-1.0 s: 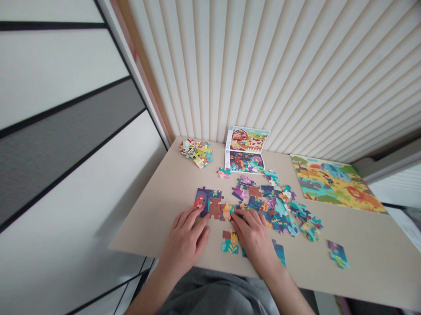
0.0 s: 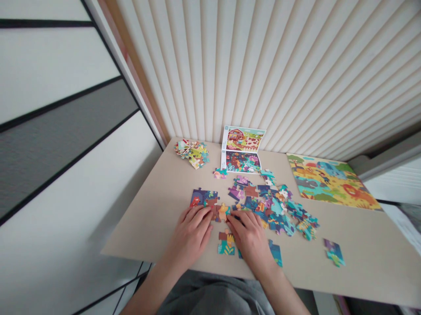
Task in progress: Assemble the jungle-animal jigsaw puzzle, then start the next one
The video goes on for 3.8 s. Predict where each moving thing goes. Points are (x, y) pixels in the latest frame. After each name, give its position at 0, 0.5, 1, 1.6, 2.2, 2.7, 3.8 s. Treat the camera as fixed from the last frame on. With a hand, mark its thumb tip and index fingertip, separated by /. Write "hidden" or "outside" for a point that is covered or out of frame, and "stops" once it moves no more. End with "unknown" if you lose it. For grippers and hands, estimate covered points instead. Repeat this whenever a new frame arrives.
orange and brown animal-body puzzle piece: (224, 213) (223, 212) (226, 214) (241, 220) stops
brown bear-body puzzle piece: (251, 191) (251, 191) (251, 191) (251, 191) (251, 191) (254, 194) (237, 200)
left hand: (209, 225)/(216, 214) (208, 227)/(211, 229) (204, 221)/(208, 214) (205, 221)/(208, 208) (184, 221)/(187, 209) (186, 221)/(189, 210) (222, 210)/(231, 196)
right hand: (231, 223)/(226, 218) (231, 225)/(226, 219) (235, 227)/(230, 219) (252, 231)/(247, 224) (252, 197)/(249, 181) (254, 202)/(254, 180) (246, 215)/(244, 193)

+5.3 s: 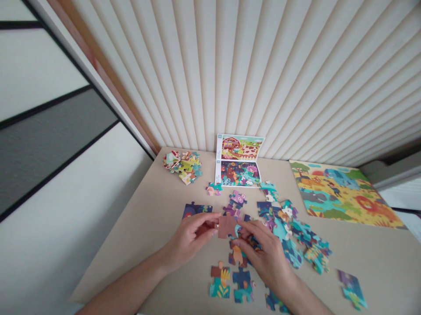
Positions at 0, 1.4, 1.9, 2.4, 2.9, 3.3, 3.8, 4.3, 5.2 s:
orange and brown animal-body puzzle piece: (238, 255) (238, 255) (238, 255) (238, 255) (238, 255) (238, 255) (238, 255) (238, 255) (225, 253)
brown bear-body puzzle piece: (228, 227) (198, 272) (190, 275) (193, 270) (198, 252) stops
left hand: (215, 230)/(221, 217) (200, 281)/(209, 266) (197, 280)/(203, 258) (198, 275)/(206, 246) (185, 248)/(194, 235) (187, 251)/(197, 238) (188, 254)/(198, 239) (192, 261)/(197, 237) (192, 254)/(196, 234)
right hand: (237, 239)/(236, 224) (215, 294)/(208, 291) (204, 302)/(199, 279) (205, 289)/(199, 273) (205, 265)/(201, 254) (205, 263)/(202, 254) (219, 279)/(211, 267) (261, 307)/(251, 294) (233, 263)/(227, 245)

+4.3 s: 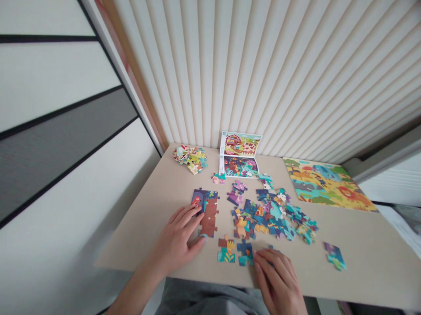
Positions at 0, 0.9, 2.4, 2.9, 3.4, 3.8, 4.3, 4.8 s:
orange and brown animal-body puzzle piece: (241, 227) (230, 227) (219, 223) stops
left hand: (201, 236)/(206, 216) (202, 231)/(205, 213) (205, 238)/(216, 223) (200, 227)/(203, 211) (209, 240)/(221, 227) (206, 237)/(217, 223) (194, 221)/(196, 205) (194, 220)/(195, 205)
right hand: (261, 268)/(253, 257) (237, 236)/(232, 222) (225, 232)/(218, 227) (238, 263)/(227, 253) (236, 261)/(227, 253) (241, 264)/(231, 257) (274, 264)/(265, 253) (243, 268)/(237, 252)

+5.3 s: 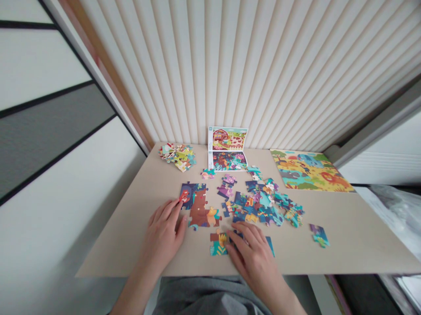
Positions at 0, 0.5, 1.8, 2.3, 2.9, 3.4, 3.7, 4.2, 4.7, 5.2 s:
orange animal-head puzzle piece: hidden hidden hidden hidden hidden hidden hidden (283, 213) (287, 216) (214, 198)
right hand: (231, 245)/(226, 232) (250, 224)/(248, 213) (270, 194)/(266, 191) (274, 190)/(269, 189) (322, 194)/(323, 187) (312, 239)/(314, 225) (289, 225)/(292, 210) (277, 219)/(277, 200) (285, 217)/(280, 210) (224, 199)/(211, 200)

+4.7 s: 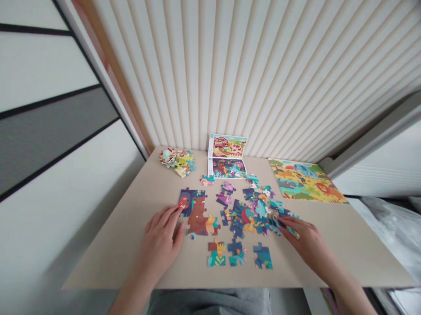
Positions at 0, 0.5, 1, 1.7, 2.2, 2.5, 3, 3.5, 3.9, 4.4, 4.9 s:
orange animal-head puzzle piece: (284, 227) (213, 206) (211, 210) stops
left hand: (182, 225)/(183, 209) (182, 224)/(185, 209) (181, 224)/(184, 209) (182, 224)/(185, 209) (190, 231)/(199, 218) (186, 227)/(188, 209) (185, 227)/(184, 206) (174, 224)/(183, 206) (190, 249)/(196, 235) (210, 266)/(216, 244) (209, 266)/(215, 245)
right hand: (282, 227)/(278, 219) (224, 208)/(210, 207) (212, 219)/(209, 209) (215, 217)/(208, 214) (212, 225)/(208, 217) (220, 218)/(218, 214) (214, 234)/(211, 216) (251, 273)/(241, 265) (253, 278)/(243, 268) (244, 268)/(235, 261) (225, 266)/(219, 251)

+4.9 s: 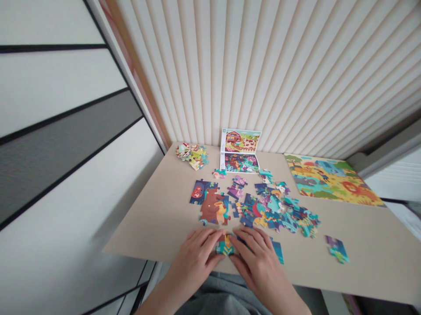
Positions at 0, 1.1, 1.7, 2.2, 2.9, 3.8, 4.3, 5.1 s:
teal puzzle piece with yellow plant: (225, 244) (220, 235) stops
left hand: (219, 252)/(224, 234) (209, 239)/(215, 225) (210, 239)/(215, 224) (208, 240)/(212, 220) (191, 225)/(196, 216) (197, 225)/(199, 215) stops
right hand: (234, 254)/(229, 240) (226, 243)/(222, 234) (226, 244)/(222, 234) (275, 249)/(269, 239) (279, 247)/(276, 239) (284, 269)/(282, 245) (287, 266)/(283, 245) (330, 254)/(336, 239)

